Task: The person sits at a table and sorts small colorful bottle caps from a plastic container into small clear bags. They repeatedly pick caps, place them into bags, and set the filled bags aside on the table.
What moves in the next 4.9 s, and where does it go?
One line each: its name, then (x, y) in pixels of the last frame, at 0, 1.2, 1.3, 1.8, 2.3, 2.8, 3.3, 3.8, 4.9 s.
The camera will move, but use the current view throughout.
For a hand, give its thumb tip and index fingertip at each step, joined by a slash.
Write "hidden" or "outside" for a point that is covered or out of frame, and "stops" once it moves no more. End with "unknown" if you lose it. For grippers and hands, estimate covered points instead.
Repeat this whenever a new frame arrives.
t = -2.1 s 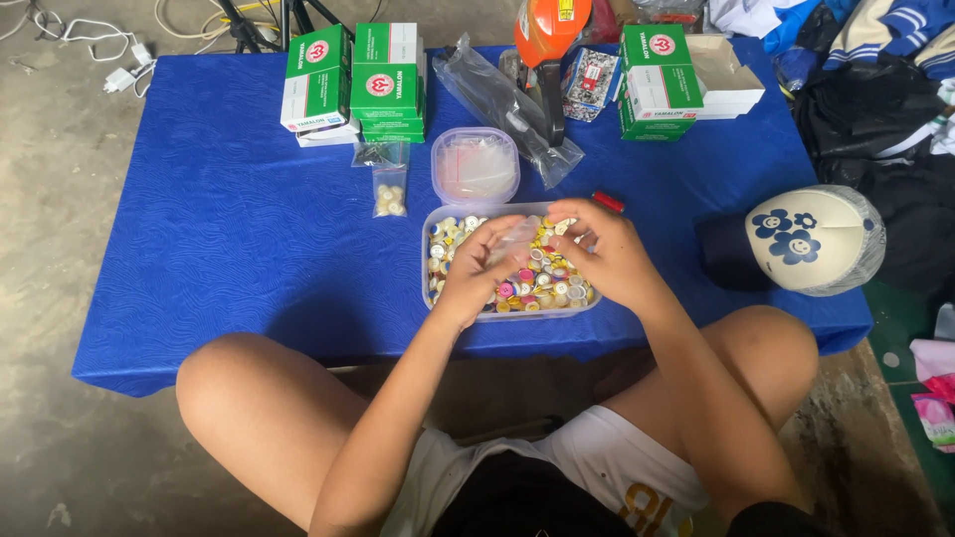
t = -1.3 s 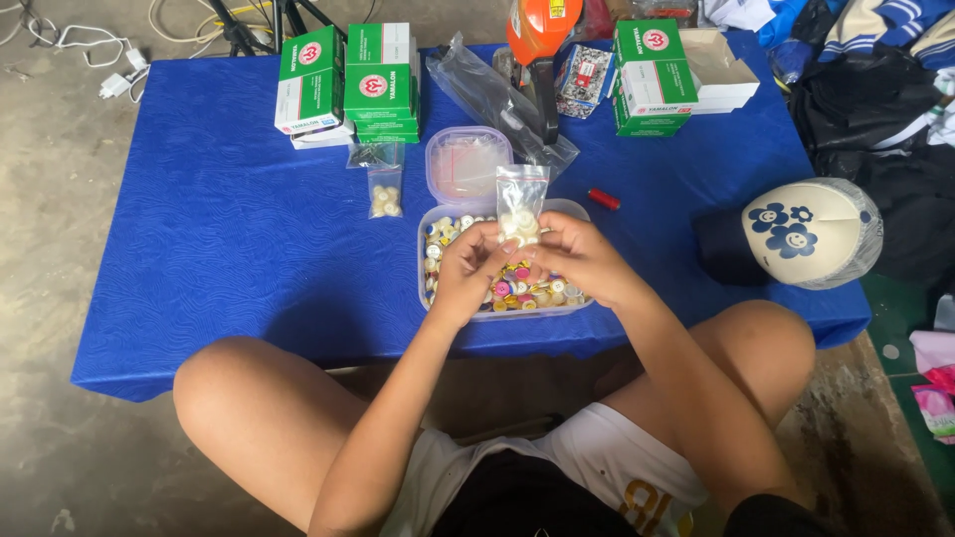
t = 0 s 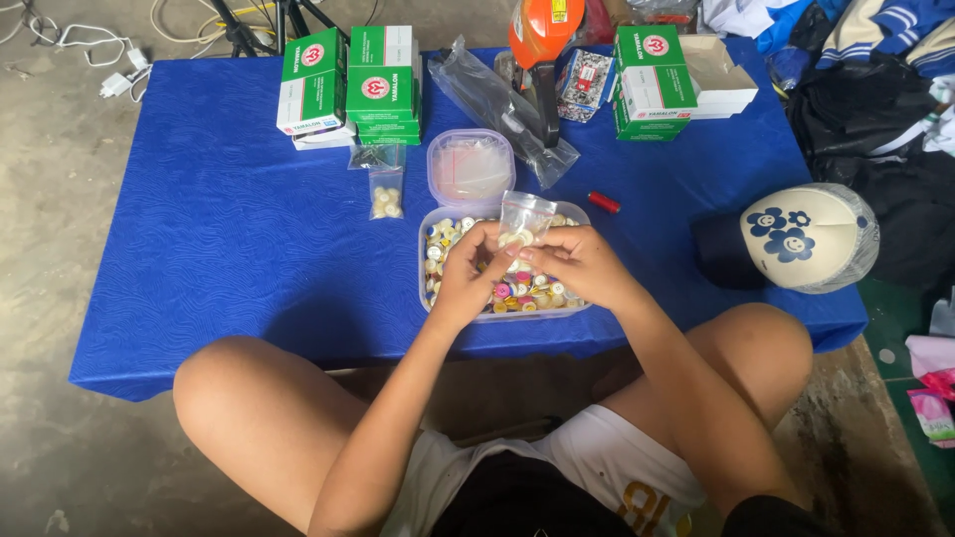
small clear zip bag of white caps: (522, 227) (504, 230) (511, 227) (511, 218) (513, 226) (463, 228) (473, 234) (479, 239) (491, 247)
left hand: (518, 244)/(514, 241) (514, 245)/(498, 238) (517, 243)/(506, 232) (511, 239)/(511, 232) (511, 239)/(508, 230) (463, 216)/(473, 208) (438, 210)/(478, 200) (467, 216)/(482, 202) (486, 228)/(500, 210)
right hand: (520, 253)/(517, 254) (517, 267)/(521, 248) (517, 259)/(525, 244) (525, 248)/(527, 254) (517, 258)/(521, 256) (550, 221)/(546, 212) (533, 255)/(529, 252) (527, 248)/(517, 240) (560, 275)/(553, 280)

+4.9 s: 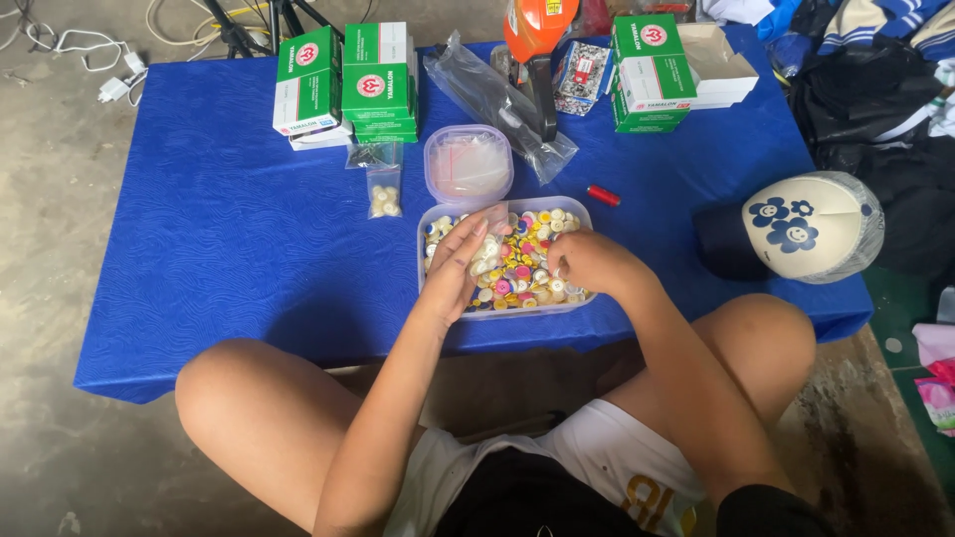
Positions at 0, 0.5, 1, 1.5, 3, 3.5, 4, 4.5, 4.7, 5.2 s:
small clear zip bag of white caps: (489, 243) (489, 244) (492, 244) (491, 243) (509, 247) (491, 236) (523, 228) (507, 218) (508, 217) (504, 238)
left hand: (484, 223)/(498, 205) (486, 223)/(499, 205) (487, 224)/(501, 207) (473, 215)/(501, 207) (498, 233)/(519, 225) (487, 224)/(504, 209) (528, 253)/(516, 256) (515, 236)/(508, 238) (516, 246)/(512, 224) (527, 255)/(523, 244)
right hand: (560, 269)/(554, 275) (563, 267)/(556, 270) (558, 261)/(551, 264) (553, 247)/(545, 245) (542, 222)/(535, 207) (500, 274)/(498, 255) (525, 273)/(528, 238) (586, 265)/(581, 249) (576, 271)/(565, 262) (577, 253)/(568, 252)

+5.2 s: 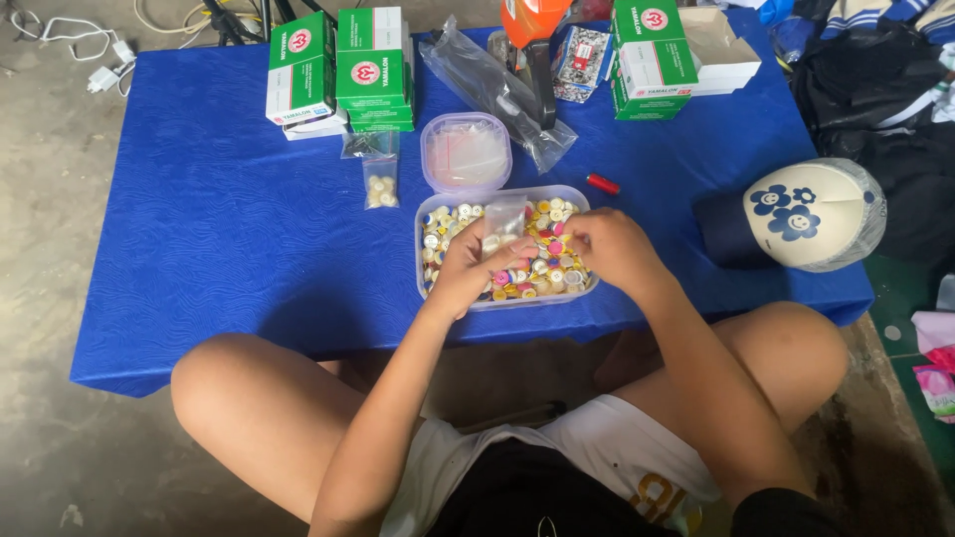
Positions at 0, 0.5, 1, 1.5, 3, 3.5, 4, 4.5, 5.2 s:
small clear zip bag of white caps: (503, 228) (504, 233) (516, 244) (519, 247) (508, 249) (523, 222) (525, 240) (525, 237) (505, 232)
left hand: (526, 245)/(522, 234) (517, 238)/(523, 224) (514, 230)/(530, 226) (524, 244)/(536, 221) (476, 218)/(520, 211) (527, 240)/(513, 210) (516, 241)/(517, 229) (533, 247)/(525, 221) (511, 262)/(492, 199)
right hand: (576, 243)/(568, 242) (570, 237)/(569, 231) (577, 229)/(567, 220) (576, 227)/(568, 222) (512, 286)/(512, 264) (523, 266)/(523, 247) (531, 252)/(532, 252) (526, 259)/(538, 266) (550, 235)/(542, 224)

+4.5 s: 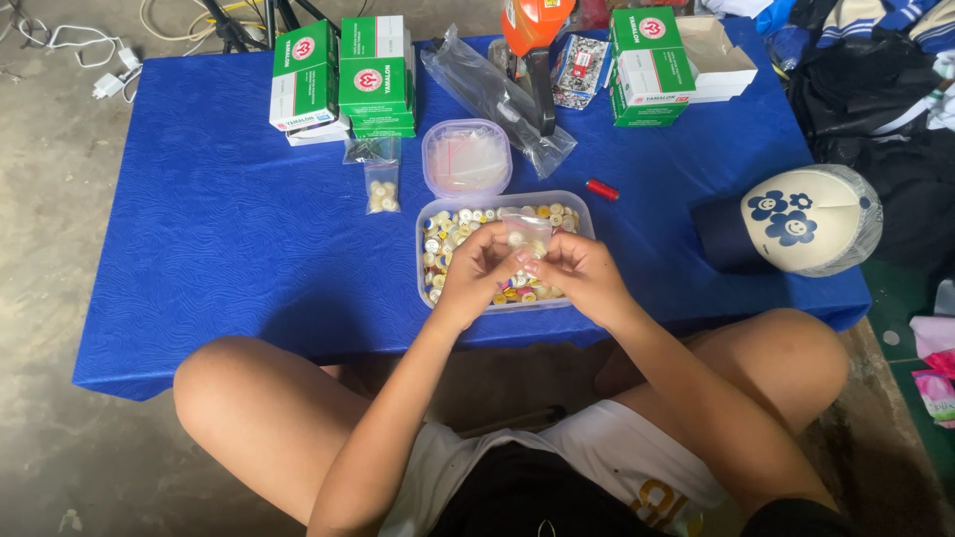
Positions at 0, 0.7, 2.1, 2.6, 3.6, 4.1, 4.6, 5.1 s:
small clear zip bag of white caps: (525, 242) (505, 237) (519, 248) (519, 235) (514, 251) (517, 254) (518, 250) (522, 246)
left hand: (533, 252)/(525, 226) (511, 267)/(492, 205) (523, 246)/(522, 232) (513, 242)/(517, 238) (504, 235)/(514, 222) (511, 238)/(520, 229) (516, 243)/(529, 232) (537, 272)/(543, 248)
right hand: (526, 264)/(538, 271) (550, 241)/(542, 229) (532, 273)/(532, 238) (559, 221)/(550, 225) (552, 227)/(570, 216) (549, 232)/(551, 230) (542, 241)/(540, 223) (551, 236)/(560, 207)

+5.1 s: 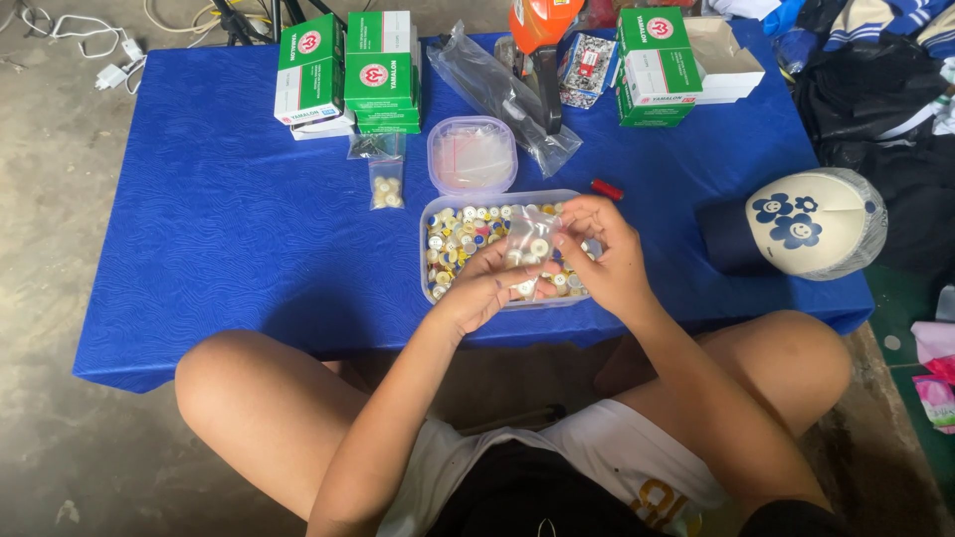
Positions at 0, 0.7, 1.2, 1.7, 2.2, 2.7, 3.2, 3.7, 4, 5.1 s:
small clear zip bag of white caps: (528, 245) (501, 214) (360, 169) (358, 186) stops
small clear zip bag: hidden hidden hidden hidden hidden hidden (489, 220) (522, 268) (514, 253) (513, 270)
left hand: (541, 271)/(547, 247) (509, 229)/(502, 219) (370, 185)/(352, 182) (376, 204)/(351, 186) (441, 173)/(423, 156) (493, 201)/(474, 183) (488, 242)/(498, 226) (513, 281)/(516, 262) (503, 264)/(501, 249) (506, 276)/(508, 276)
right hand: (556, 235)/(565, 206) (568, 231)/(578, 192) (565, 239)/(571, 201) (575, 242)/(581, 203) (576, 232)/(582, 196) (569, 230)/(576, 193) (545, 238)/(551, 198) (540, 272)/(551, 215) (531, 269)/(539, 214) (517, 269)/(515, 235)

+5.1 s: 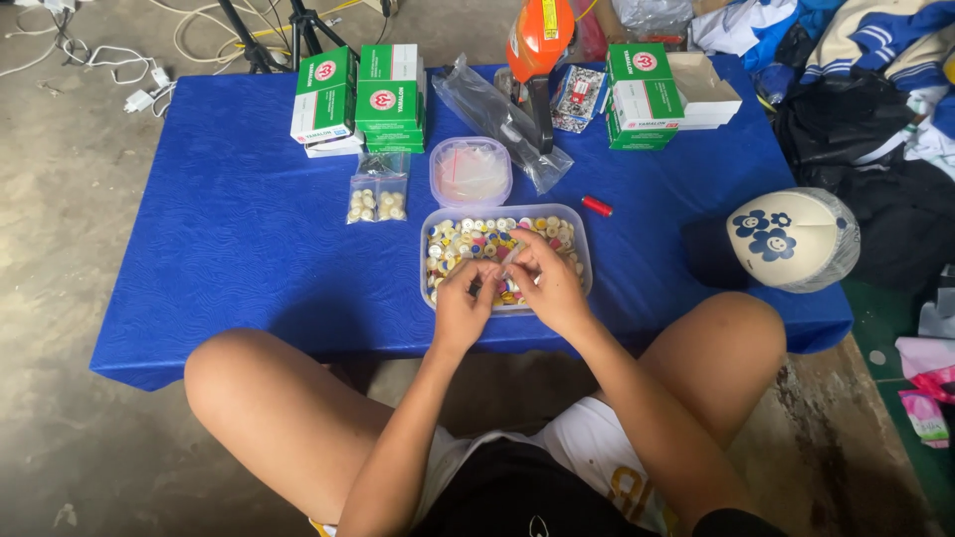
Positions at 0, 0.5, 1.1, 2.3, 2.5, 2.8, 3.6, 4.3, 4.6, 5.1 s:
small clear zip bag: (506, 267) (510, 273) (506, 284) (503, 262) (503, 256) (504, 268) (495, 275) (490, 279) (496, 276) (512, 266)
left hand: (499, 271)/(500, 271) (524, 301)/(519, 252) (530, 306)/(517, 262) (513, 284)/(501, 239) (503, 273)/(491, 232) (522, 293)/(512, 241) (513, 278)/(509, 253) (505, 278)/(503, 268) (510, 283)/(503, 254) (520, 288)/(505, 242)
right hand: (510, 267)/(508, 234) (521, 281)/(513, 236) (527, 287)/(512, 242) (513, 269)/(518, 272) (522, 262)/(524, 267) (508, 273)/(509, 274) (495, 284)/(496, 274) (490, 291)/(492, 278) (498, 290)/(495, 292) (523, 274)/(529, 287)

